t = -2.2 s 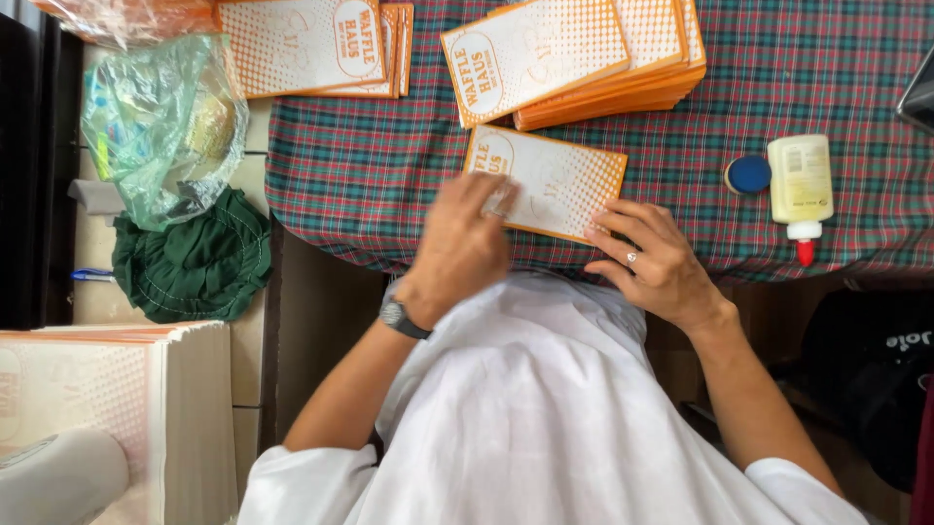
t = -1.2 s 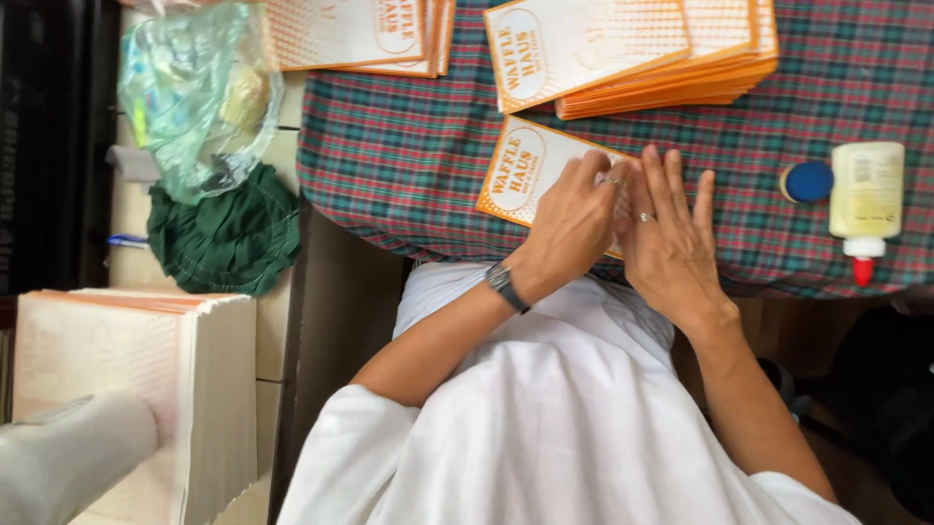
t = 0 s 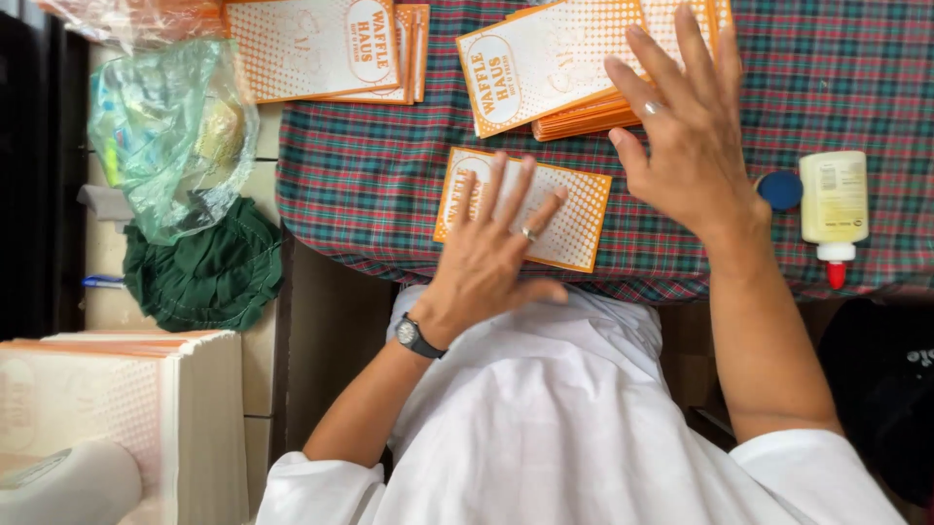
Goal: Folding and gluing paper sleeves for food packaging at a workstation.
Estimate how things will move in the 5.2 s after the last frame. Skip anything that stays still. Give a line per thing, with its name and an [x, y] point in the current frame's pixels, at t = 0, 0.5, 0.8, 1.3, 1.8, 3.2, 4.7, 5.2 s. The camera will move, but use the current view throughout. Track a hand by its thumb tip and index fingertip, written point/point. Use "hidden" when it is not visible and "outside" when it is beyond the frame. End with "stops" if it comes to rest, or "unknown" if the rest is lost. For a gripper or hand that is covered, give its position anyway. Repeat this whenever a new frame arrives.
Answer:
orange and white Waffle Haus paper sleeve: [522, 209] [358, 112] [384, 141] [384, 141] [385, 142] [362, 156] [376, 169] [405, 211]
orange and white Waffle Haus paper sleeve: [555, 61] [594, 190] [602, 199] [600, 201] stops
left hand: [557, 279]/[559, 190] [357, 175]/[377, 120] [515, 187]/[496, 161] [588, 255]/[582, 211] [502, 222]/[451, 144] [390, 237]/[369, 204] [359, 237]/[336, 215] [301, 224]/[297, 217]
right hand: [619, 133]/[613, 72] [634, 225]/[625, 219] [697, 232]/[691, 208] [687, 234]/[691, 211] [525, 201]/[496, 169] [487, 150]/[466, 140] [436, 203]/[417, 181] [421, 140]/[422, 109]

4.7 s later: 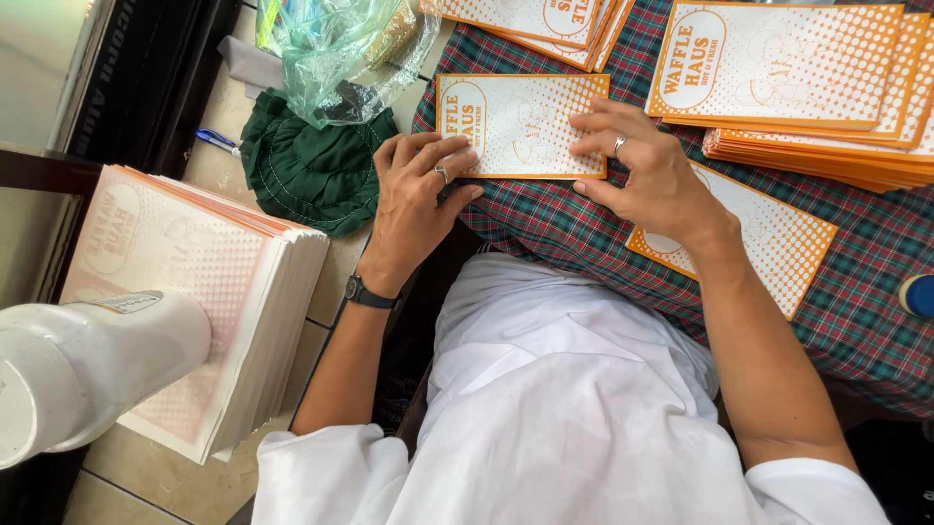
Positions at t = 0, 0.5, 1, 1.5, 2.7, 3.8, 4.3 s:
orange and white Waffle Haus paper sleeve: [522, 127] [551, 180] [522, 113] [508, 102] stops
orange and white Waffle Haus paper sleeve: [733, 238] [733, 238] [733, 238] [743, 240] [750, 243] [723, 239] [726, 233]
left hand: [485, 190]/[475, 160] [458, 158]/[454, 149] [519, 148]/[514, 120] [686, 245]/[697, 220] [804, 323]/[822, 312] [766, 332]/[832, 242] [778, 325]/[825, 243]
right hand: [579, 183]/[574, 154] [617, 115]/[641, 83] [716, 193]/[723, 184] [759, 304]/[789, 286] [866, 303]/[853, 244] [801, 323]/[841, 297] [925, 314]/outside

